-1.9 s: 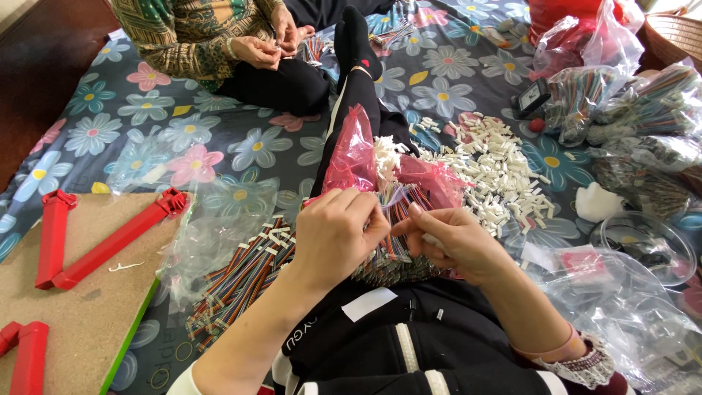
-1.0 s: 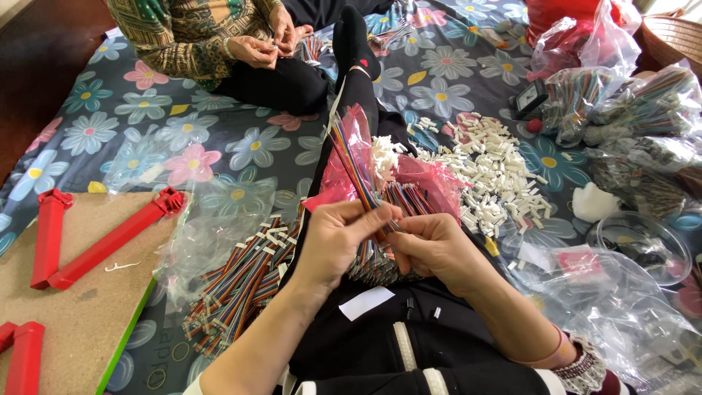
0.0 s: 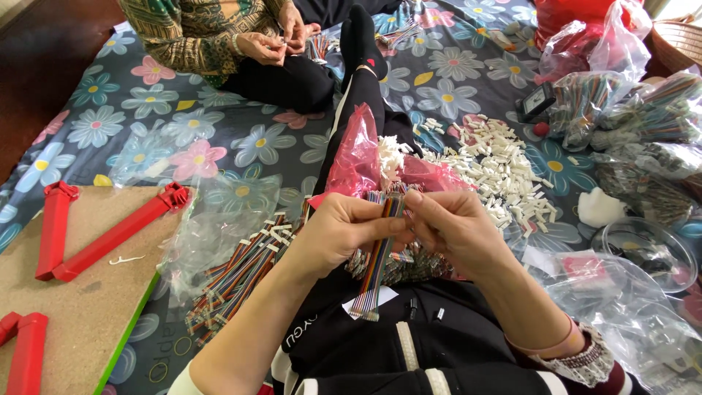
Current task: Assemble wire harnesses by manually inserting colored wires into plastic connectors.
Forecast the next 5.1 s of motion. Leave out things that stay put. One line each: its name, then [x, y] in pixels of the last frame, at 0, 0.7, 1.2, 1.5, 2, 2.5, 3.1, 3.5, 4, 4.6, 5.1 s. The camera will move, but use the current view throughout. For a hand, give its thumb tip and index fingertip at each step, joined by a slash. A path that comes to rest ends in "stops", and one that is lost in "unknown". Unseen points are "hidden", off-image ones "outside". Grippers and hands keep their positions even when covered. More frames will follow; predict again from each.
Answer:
rainbow ribbon cable: [378, 255] [377, 267] [359, 266] [355, 269] [346, 260] [351, 272] [344, 263] [332, 259] [345, 267] stops
handful of white connectors: hidden hidden hidden hidden [421, 228] [419, 232] [420, 251] [419, 251] [418, 249] [418, 245] [423, 252]
left hand: [409, 225]/[413, 219] [409, 245]/[414, 239] [406, 219]/[410, 223] [402, 221]/[405, 226] [391, 216]/[394, 224] [399, 237]/[400, 245] [387, 233]/[388, 239] [375, 229]/[377, 235] [392, 233]/[394, 241] [395, 230]/[396, 237] [391, 228]/[393, 235]
right hand: [406, 192]/[409, 235] [396, 208]/[397, 227] [407, 190]/[394, 203] [401, 192]/[392, 203] [410, 214]/[390, 193] [402, 218]/[391, 195] [397, 220]/[387, 212] [396, 226]/[381, 205] [396, 227]/[385, 199] [400, 218]/[380, 205] [400, 212]/[379, 206]

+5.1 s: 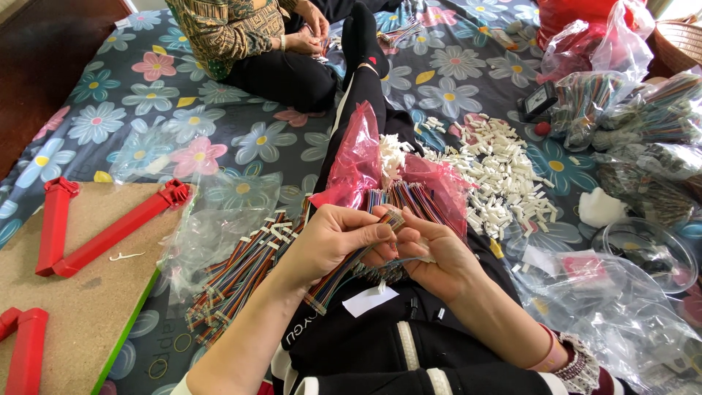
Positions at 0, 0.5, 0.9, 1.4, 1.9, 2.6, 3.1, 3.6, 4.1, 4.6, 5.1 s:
rainbow ribbon cable: [349, 263] [348, 257] [352, 263] [355, 266] [359, 266] [358, 267] [361, 266] [350, 270] [338, 272] [331, 271] [325, 273]
left hand: [392, 228]/[394, 234] [385, 215]/[389, 225] [393, 222]/[398, 228] [400, 227]/[400, 232] [399, 227]/[400, 232] [398, 239]/[400, 242] [400, 236]/[401, 242] [393, 245]/[396, 250] [384, 260]/[381, 268] [382, 261]/[379, 270] [378, 264]/[376, 270]
right hand: [401, 211]/[380, 205] [408, 208]/[392, 205] [405, 210]/[397, 212] [404, 210]/[398, 214] [396, 215]/[397, 218] [398, 220]/[394, 224] [400, 218]/[396, 220] [397, 246]/[386, 236] [404, 249]/[394, 244] [402, 250]/[389, 243] [397, 257]/[388, 246]

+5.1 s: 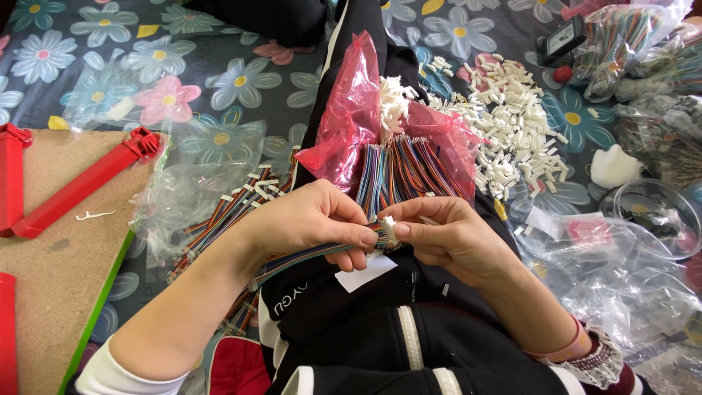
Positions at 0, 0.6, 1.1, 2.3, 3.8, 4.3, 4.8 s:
rainbow ribbon cable: [314, 251] [313, 255] [312, 248] [352, 222] hidden hidden hidden
right hand: [397, 232]/[388, 218] [382, 232]/[383, 220] [374, 232]/[376, 224] [379, 214]/[379, 209] [405, 192]/[392, 198] [396, 200]/[384, 208] [406, 187]/[390, 195]

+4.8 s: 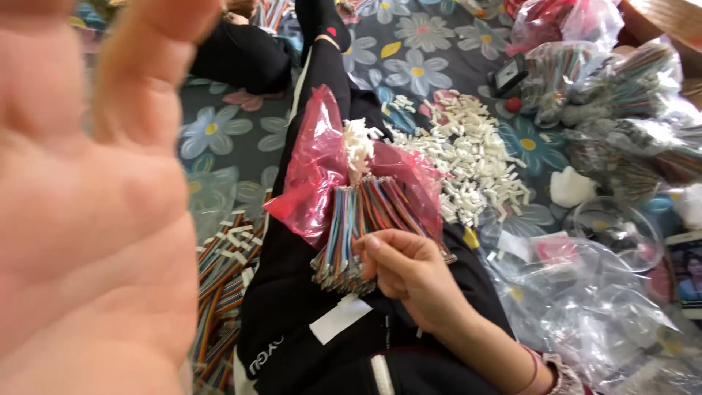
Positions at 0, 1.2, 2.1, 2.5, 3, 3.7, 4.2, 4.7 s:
rainbow ribbon cable: hidden [302, 232] [334, 184] [313, 204] [326, 292] [329, 298] [326, 303] [325, 307]
right hand: [369, 242]/[355, 250] [357, 211]/[331, 231] [349, 261]/[359, 279] [333, 275]/[353, 298] [372, 210]/[352, 224] [363, 217]/[358, 229] [366, 215]/[369, 241] [365, 221]/[371, 246]

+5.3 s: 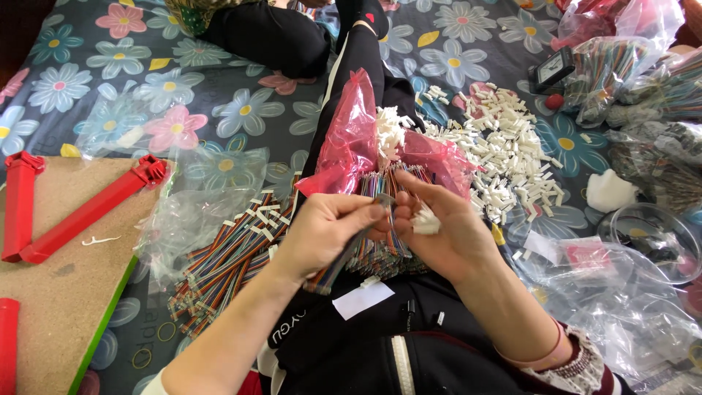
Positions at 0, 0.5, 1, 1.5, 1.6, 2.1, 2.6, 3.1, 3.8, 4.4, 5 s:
rainbow ribbon cable: [346, 250] [338, 261] [332, 258] [327, 258] [324, 256] [327, 268] [330, 277] [318, 254] stops
handful of white connectors: [426, 223] [416, 221] [421, 239] [416, 245] [417, 247] [420, 246] hidden hidden hidden hidden hidden
small white plastic connector: hidden [395, 211] [391, 215] [386, 220] [379, 223] [384, 226] [375, 233] [385, 229] [385, 226] [384, 228] [384, 232]
left hand: [384, 210]/[392, 211] [386, 228]/[388, 231] [378, 232]/[380, 235] [374, 233]/[376, 236] [375, 231]/[376, 233] [384, 253]/[386, 254] [385, 272]/[389, 271] [372, 251]/[370, 256] [373, 248]/[370, 255] [371, 249]/[372, 251] [373, 255]/[373, 254]
right hand: [414, 185]/[394, 177] [410, 207]/[391, 184] [396, 210]/[386, 210] [391, 224]/[378, 211] [387, 226]/[375, 214] [393, 224]/[375, 216] [384, 244]/[377, 241] [395, 236]/[387, 230] stops

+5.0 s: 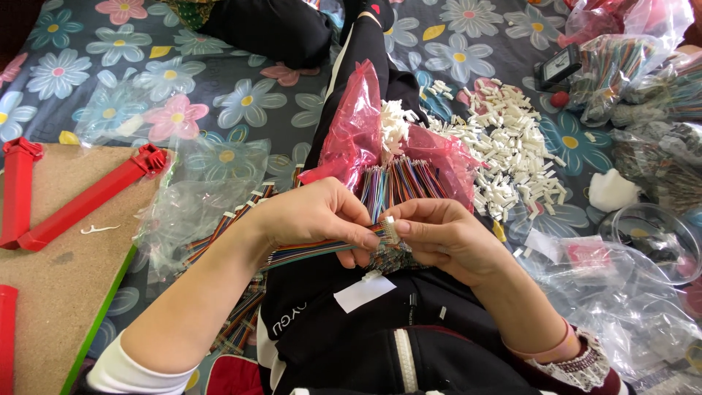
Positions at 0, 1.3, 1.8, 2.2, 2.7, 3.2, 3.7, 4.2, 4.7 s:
rainbow ribbon cable: [320, 248] [318, 256] [320, 260] [320, 257] [325, 252] [361, 225] [371, 223] [381, 217] hidden
left hand: [379, 247]/[379, 246] [376, 253]/[377, 253] [381, 247]/[379, 248] [378, 241]/[381, 252] [373, 244]/[376, 255] [379, 235]/[370, 249] [377, 229]/[375, 241] [381, 225]/[375, 232] [321, 220]/[315, 218]
right hand: [400, 227]/[390, 222] [394, 233]/[391, 224] [392, 229]/[391, 221] [392, 231]/[392, 223] [381, 236]/[381, 232] [388, 224]/[387, 218] [391, 220]/[390, 215] [391, 218]/[390, 213] [433, 178]/[420, 178]

